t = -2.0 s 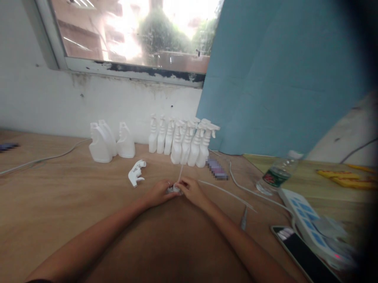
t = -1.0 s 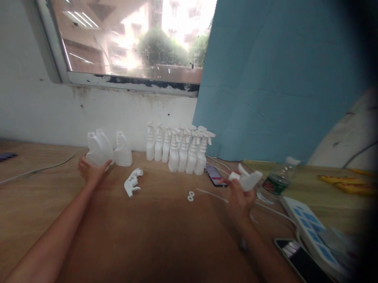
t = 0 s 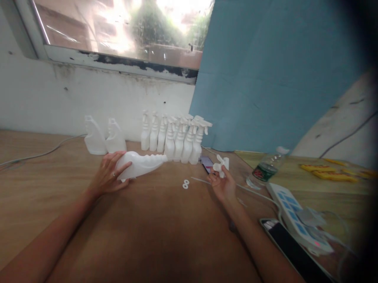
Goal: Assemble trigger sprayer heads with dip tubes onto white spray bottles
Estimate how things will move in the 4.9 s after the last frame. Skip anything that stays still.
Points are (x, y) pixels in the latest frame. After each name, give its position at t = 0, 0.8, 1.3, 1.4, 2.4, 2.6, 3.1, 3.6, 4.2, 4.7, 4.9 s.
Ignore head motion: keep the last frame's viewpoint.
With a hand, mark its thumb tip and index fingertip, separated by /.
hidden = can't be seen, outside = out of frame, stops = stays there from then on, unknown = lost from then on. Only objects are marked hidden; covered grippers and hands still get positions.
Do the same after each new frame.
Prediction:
white plastic spray bottle: (139, 164) (157, 186) (157, 187) (157, 187) (159, 189) (143, 198) (140, 200) (157, 167) (161, 145) stops
white trigger sprayer head: (221, 165) (196, 181) (195, 180) (194, 180) (196, 181) (191, 187) (189, 192) (184, 141) (164, 120) stops
small white ring gasket: (185, 186) (185, 186) (185, 186) (185, 186) (185, 186) (185, 186) (185, 186) (185, 186) (182, 188) (177, 191) (170, 196)
left hand: (128, 178)/(131, 164) (143, 199)/(155, 183) (144, 200)/(156, 185) (144, 200)/(156, 185) (151, 205)/(161, 181) (175, 213)/(181, 180) (181, 208)/(182, 182) (154, 173)/(151, 160) (164, 157)/(154, 145) (158, 162)/(156, 149) (145, 164)/(143, 154)
right hand: (222, 165)/(218, 167) (189, 187)/(191, 178) (189, 185)/(192, 177) (187, 187)/(192, 177) (187, 183)/(190, 187) (180, 192)/(183, 192) (178, 197)/(179, 192) (196, 177)/(196, 169) (186, 192)/(179, 189) (182, 194)/(175, 192) (175, 200)/(168, 198)

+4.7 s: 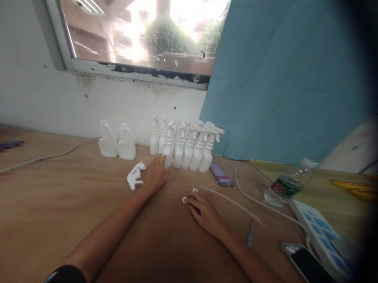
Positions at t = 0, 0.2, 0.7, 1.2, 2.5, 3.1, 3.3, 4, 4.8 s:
white trigger sprayer head: (139, 167) (138, 166) (173, 193) (173, 197) (173, 200) (177, 199) stops
thin translucent dip tube: (232, 200) (232, 200) (232, 200) (232, 200) (232, 200) (224, 195) (220, 194) (207, 176) (190, 174)
small white ring gasket: (185, 200) (177, 205) (179, 208) (177, 195) hidden hidden hidden hidden hidden
left hand: (166, 168)/(165, 154) (153, 169)/(151, 159) (172, 197)/(180, 188) (179, 202)/(183, 192) (175, 205)/(180, 198) (173, 206)/(176, 198) (174, 206)/(176, 197) (174, 207)/(179, 195) (175, 206)/(181, 192)
right hand: (190, 205)/(182, 201) (183, 210)/(175, 207) (181, 208)/(177, 209) (184, 199)/(176, 194) (180, 203)/(174, 190) (227, 196)/(225, 196) (228, 196)/(226, 198) (204, 183)/(203, 177) (183, 186)/(184, 190)

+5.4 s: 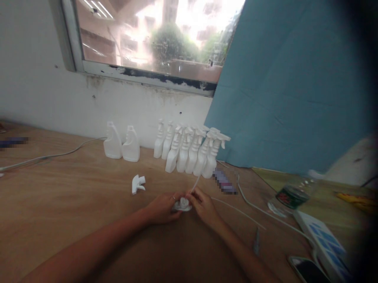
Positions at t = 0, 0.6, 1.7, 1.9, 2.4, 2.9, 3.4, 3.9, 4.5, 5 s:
white plastic spray bottle: (131, 147) (131, 147) (131, 147) (131, 147) (135, 147) (158, 172) (152, 176) (166, 194) (166, 201) (168, 204)
white trigger sprayer head: (182, 205) (181, 205) (196, 222) (246, 206) (245, 189) (243, 192) (242, 192) (217, 196) (209, 203) (208, 205)
thin translucent dip tube: (197, 181) (195, 183) (193, 186) (220, 184) (212, 180) (200, 182) (200, 183) (202, 199) hidden hidden
left hand: (180, 214)/(186, 199) (180, 213)/(186, 200) (176, 203)/(177, 192) (144, 155)/(140, 149) (142, 147)/(127, 139) (155, 180)/(157, 163) (150, 185)/(155, 170) (163, 209)/(176, 192) (168, 219)/(180, 199) (166, 219)/(180, 201)
right hand: (187, 195)/(187, 199) (186, 198)/(187, 203) (200, 215)/(194, 206) (228, 202)/(235, 189) (239, 190)/(237, 187) (243, 191)/(236, 189) (239, 191)/(235, 189) (212, 201)/(210, 194) (202, 210)/(202, 197) (200, 205)/(203, 198)

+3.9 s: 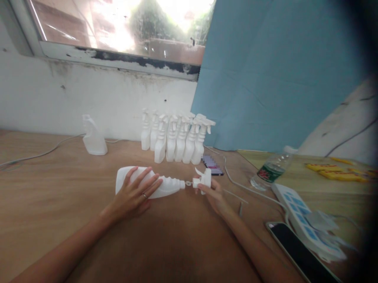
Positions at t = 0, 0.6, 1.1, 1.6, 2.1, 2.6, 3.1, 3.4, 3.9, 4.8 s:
white plastic spray bottle: (149, 183) (151, 190) (153, 193) (153, 193) (153, 195) (140, 198) (141, 193) (158, 188) (137, 147) (151, 143)
white trigger sprayer head: (203, 179) (194, 187) (193, 187) (192, 186) (194, 189) (186, 195) (187, 196) (203, 183) (132, 112) (154, 117)
left hand: (151, 198)/(162, 181) (157, 207)/(166, 187) (155, 207)/(167, 188) (155, 208)/(166, 188) (155, 210)/(167, 190) (174, 209)/(180, 180) (176, 207)/(178, 184) (165, 192)/(168, 171) (138, 154)/(130, 147) (153, 151)/(147, 142)
right hand: (198, 184)/(196, 178) (189, 193)/(190, 182) (187, 189)/(191, 182) (186, 191)/(189, 180) (187, 192)/(190, 195) (178, 200)/(179, 196) (177, 202)/(178, 196) (192, 189)/(192, 186) (189, 189)/(186, 179) (185, 196)/(179, 189)

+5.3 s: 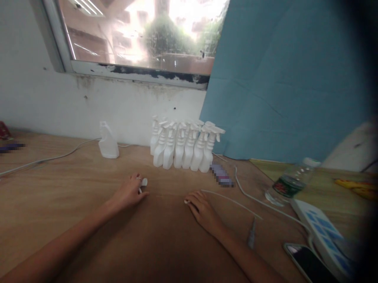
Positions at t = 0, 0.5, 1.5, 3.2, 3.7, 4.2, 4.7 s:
white trigger sprayer head: (142, 185) (172, 197) stops
thin translucent dip tube: (232, 200) (232, 200) (232, 200) (223, 196) (220, 170) (205, 173) (192, 171)
left hand: (149, 193)/(146, 181) (176, 200)/(178, 193) (175, 207)/(180, 196) (173, 207)/(177, 199) (173, 208)/(179, 196) stops
right hand: (190, 202)/(185, 202) (187, 197)/(182, 199) (181, 204)/(177, 196) (231, 201)/(228, 200) (212, 180)/(210, 182) (190, 191)/(190, 195) (181, 189)/(182, 193)

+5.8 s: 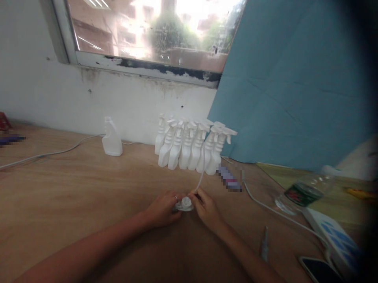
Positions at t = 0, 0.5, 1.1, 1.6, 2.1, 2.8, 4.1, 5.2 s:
white plastic spray bottle: (112, 140) (112, 140) (112, 140) (112, 140) (113, 139) (156, 169) (171, 185) (180, 192)
white trigger sprayer head: (185, 204) (185, 205) (182, 206) (188, 231) (191, 226) (249, 187) (230, 189) (217, 196)
thin translucent dip tube: (201, 175) (199, 177) (181, 179) (193, 188) (191, 188) (208, 183) (209, 189) hidden
left hand: (180, 213)/(188, 201) (181, 213)/(188, 201) (186, 215)/(189, 203) (130, 153)/(120, 148) (123, 149)/(103, 142) (141, 176)/(143, 157) (150, 193)/(158, 175) (157, 200)/(167, 183)
right hand: (190, 194)/(191, 200) (189, 196)/(190, 201) (186, 197)/(188, 204) (193, 207)/(199, 216) (193, 235)/(189, 216) (257, 184)/(248, 182) (225, 191)/(226, 183) (209, 199)/(211, 191)

